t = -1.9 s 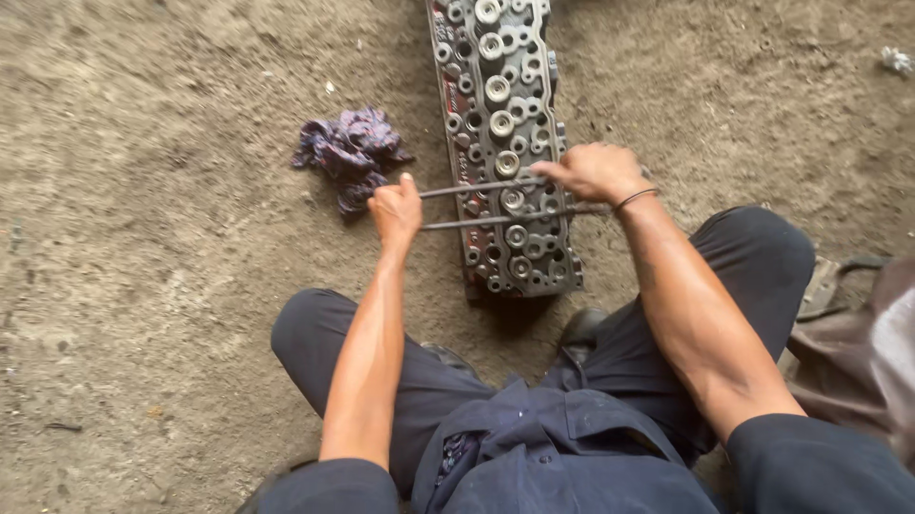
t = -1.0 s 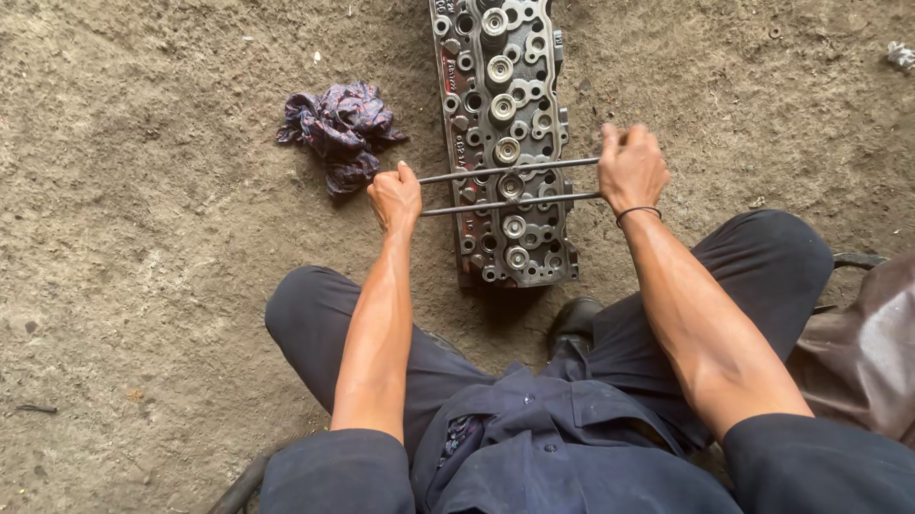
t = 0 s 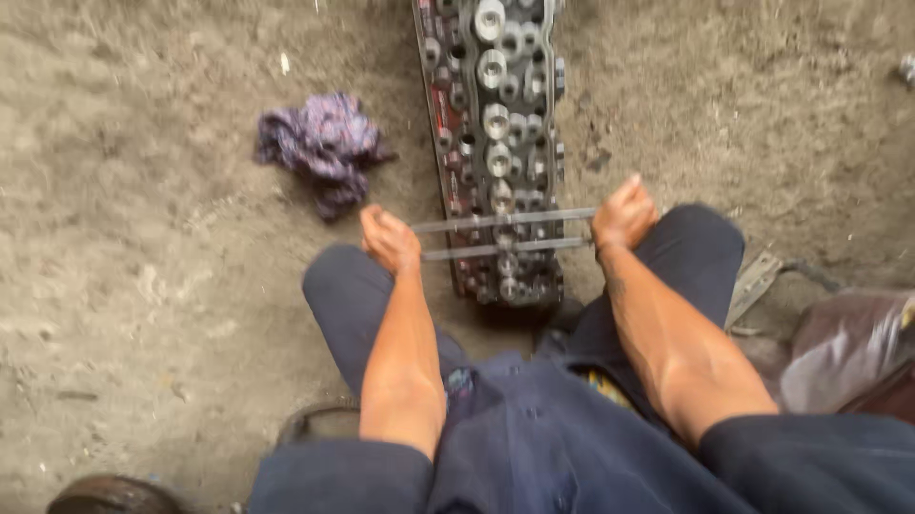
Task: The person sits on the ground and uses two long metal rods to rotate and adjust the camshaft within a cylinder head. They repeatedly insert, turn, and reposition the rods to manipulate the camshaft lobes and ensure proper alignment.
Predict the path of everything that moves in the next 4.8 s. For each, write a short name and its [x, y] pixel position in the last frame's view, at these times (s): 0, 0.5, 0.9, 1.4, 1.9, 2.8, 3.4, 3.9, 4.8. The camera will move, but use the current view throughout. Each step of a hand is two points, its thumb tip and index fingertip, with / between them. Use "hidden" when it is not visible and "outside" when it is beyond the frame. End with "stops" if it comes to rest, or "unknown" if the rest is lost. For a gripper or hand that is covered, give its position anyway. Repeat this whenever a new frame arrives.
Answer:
twin-rod metal tool with central ring: [505, 234] [511, 231] [520, 239] [516, 235] [498, 243] [444, 252] [451, 260] [459, 261] [467, 245]
left hand: [379, 218]/[377, 209] [387, 214]/[395, 209] [390, 221]/[400, 222] [384, 216]/[394, 215] [329, 205]/[360, 230] [241, 272]/[289, 289] [246, 273]/[296, 288] [255, 266]/[303, 285] [268, 258]/[312, 278]
right hand: [633, 175]/[620, 199] [643, 177]/[624, 201] [665, 188]/[651, 205] [661, 180]/[656, 196] [748, 183]/[675, 203] [515, 251]/[496, 253] [511, 237]/[495, 247] [510, 247]/[490, 253] [514, 246]/[510, 239]

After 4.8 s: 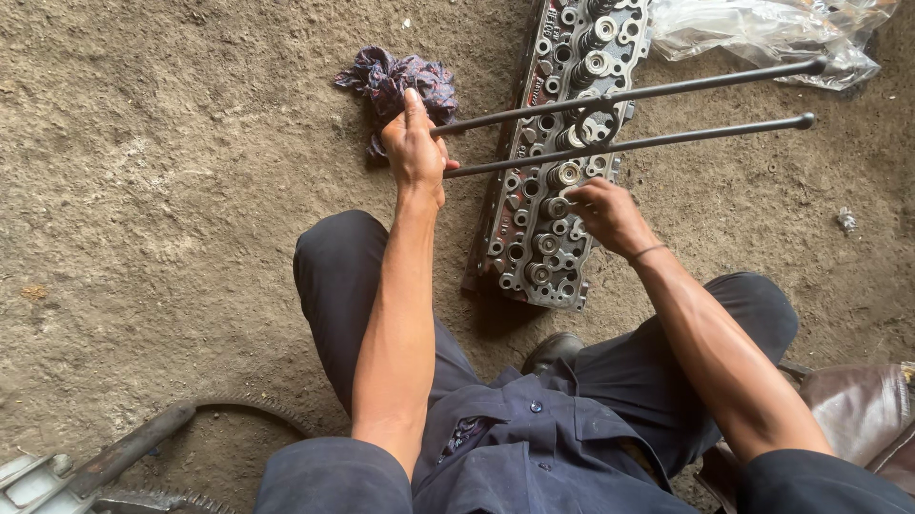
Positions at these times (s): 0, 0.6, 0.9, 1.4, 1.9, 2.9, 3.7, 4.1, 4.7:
twin-rod metal tool with central ring: [598, 126] [565, 199] [560, 203] [554, 204] [552, 207] [553, 215] [531, 216] [530, 221] [533, 211]
left hand: [405, 91]/[427, 131] [441, 137]/[448, 171] [442, 141]/[447, 170] [441, 142]/[445, 172] [439, 142]/[444, 174] [447, 147]/[444, 169] [431, 158]/[432, 180] [430, 166]/[431, 189] [428, 170]/[428, 191]
right hand: [571, 204]/[567, 200] [711, 183]/[662, 204] [686, 198]/[639, 220] [676, 205]/[632, 224] [654, 177]/[651, 181] [669, 192]/[653, 216] [622, 200]/[605, 218] [619, 205]/[603, 221] [623, 206]/[610, 225]

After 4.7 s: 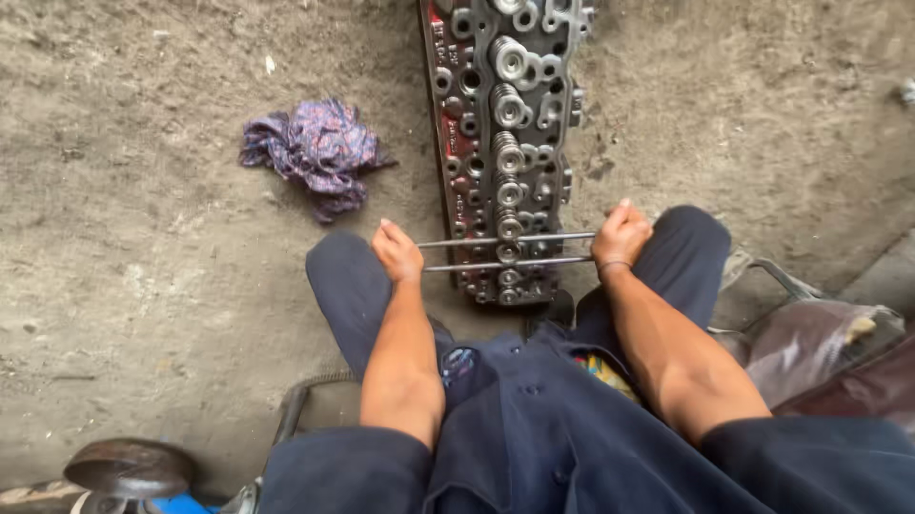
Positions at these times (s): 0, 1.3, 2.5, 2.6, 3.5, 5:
twin-rod metal tool with central ring: [509, 251] [497, 279] [521, 268] [518, 264] [516, 247] [512, 259]
left hand: [387, 239]/[397, 251] [379, 251]/[390, 264] [383, 238]/[393, 242] [380, 232]/[387, 238] [501, 265]/[430, 230] [398, 241]/[394, 237]
right hand: [619, 217]/[607, 233] [604, 226]/[590, 236] [656, 228]/[646, 239] [661, 218]/[654, 228] [658, 204]/[651, 213] [648, 210]/[643, 223]

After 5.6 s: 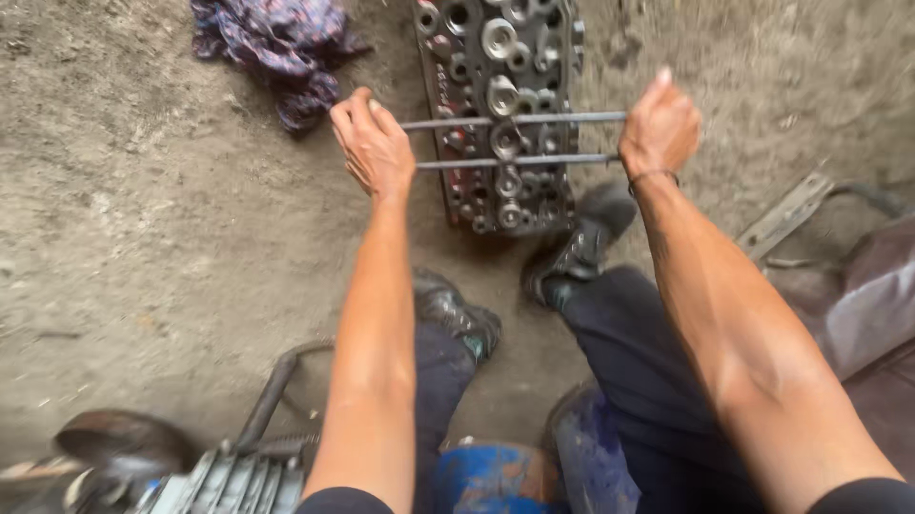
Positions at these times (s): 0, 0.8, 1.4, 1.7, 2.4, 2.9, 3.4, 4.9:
twin-rod metal tool with central ring: [506, 141] [501, 142] [502, 156] [497, 162] stops
left hand: [382, 110]/[373, 98] [299, 364]/[302, 342] [484, 167]/[460, 130] [486, 170]/[456, 139] [483, 165]/[453, 145] [488, 174]/[456, 152] [488, 174]/[455, 150] [491, 166]/[459, 140]
right hand: [665, 68]/[652, 105] [633, 66]/[622, 96] [635, 76]/[622, 101] [628, 71]/[616, 101] [620, 75]/[608, 109] [621, 89]/[609, 118] [626, 88]/[614, 120] [633, 90]/[621, 121]

